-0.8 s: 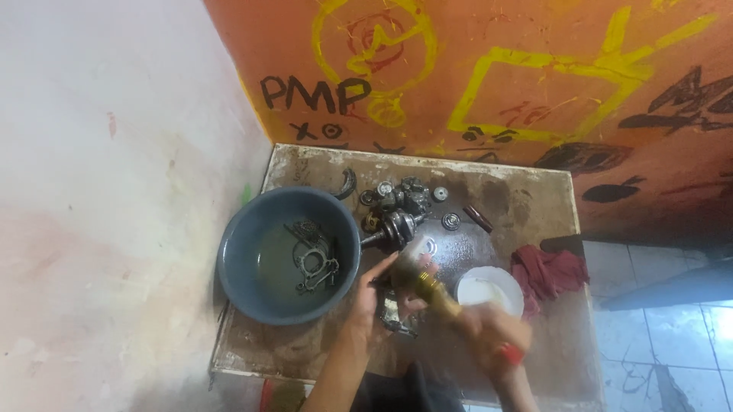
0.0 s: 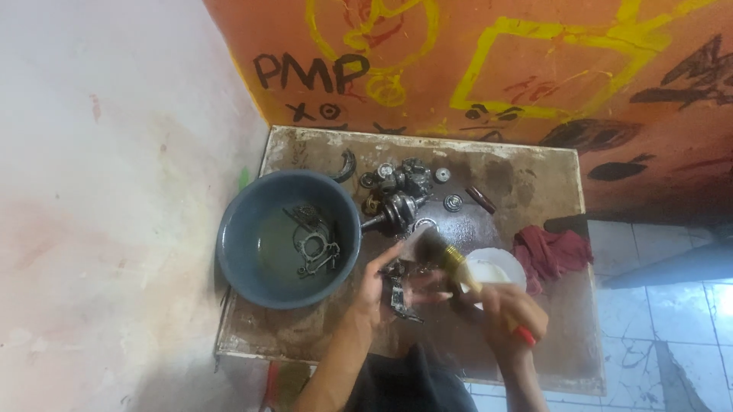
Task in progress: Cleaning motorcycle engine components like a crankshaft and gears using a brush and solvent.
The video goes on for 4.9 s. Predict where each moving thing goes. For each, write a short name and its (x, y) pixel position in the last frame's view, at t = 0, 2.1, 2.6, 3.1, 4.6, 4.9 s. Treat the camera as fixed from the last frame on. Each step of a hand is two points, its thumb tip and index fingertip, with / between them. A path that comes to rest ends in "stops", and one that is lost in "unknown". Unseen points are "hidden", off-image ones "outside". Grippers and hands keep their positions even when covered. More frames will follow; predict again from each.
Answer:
paintbrush with red-tipped handle: (455, 263) hidden hidden (534, 320) (507, 237) (486, 237)
dark curved metal bracket: (397, 295) (471, 224) (486, 233) stops
grey cylinder gasket: (315, 251) (315, 251) (315, 251) (322, 257) (438, 245) (436, 249)
left hand: (394, 245)/(423, 237) (472, 239)/(469, 218) (341, 237)/(341, 234) (337, 262)/(331, 257) (419, 235)/(433, 220) (410, 235)/(429, 220)

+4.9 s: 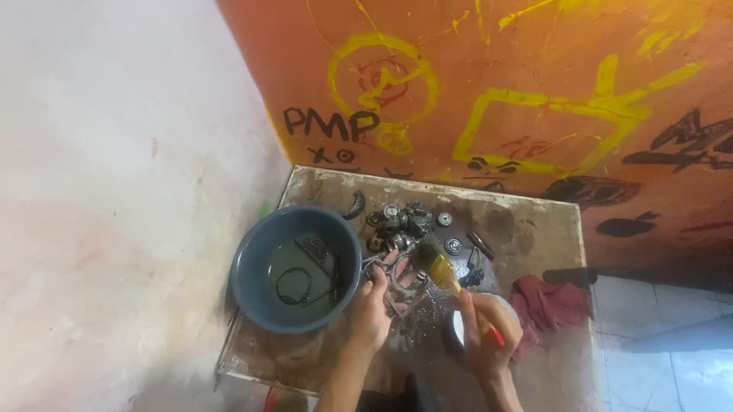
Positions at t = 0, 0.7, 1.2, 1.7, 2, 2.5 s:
paintbrush with red-tipped handle: (441, 271) (412, 283) (442, 259) (422, 276) (424, 292) (411, 298)
grey cylinder gasket: (399, 282) (406, 270) (403, 264) (397, 262) (396, 248) (398, 244)
left hand: (377, 268)/(398, 255) (382, 265)/(402, 261) (380, 259)/(399, 246) (382, 256)/(400, 242) (369, 251)/(389, 236) (374, 248)/(391, 235)
right hand: (456, 301)/(456, 303) (435, 313)/(436, 305) (454, 291)/(450, 291) (450, 296)/(450, 295) (450, 309)/(452, 312) (447, 326)/(448, 324)

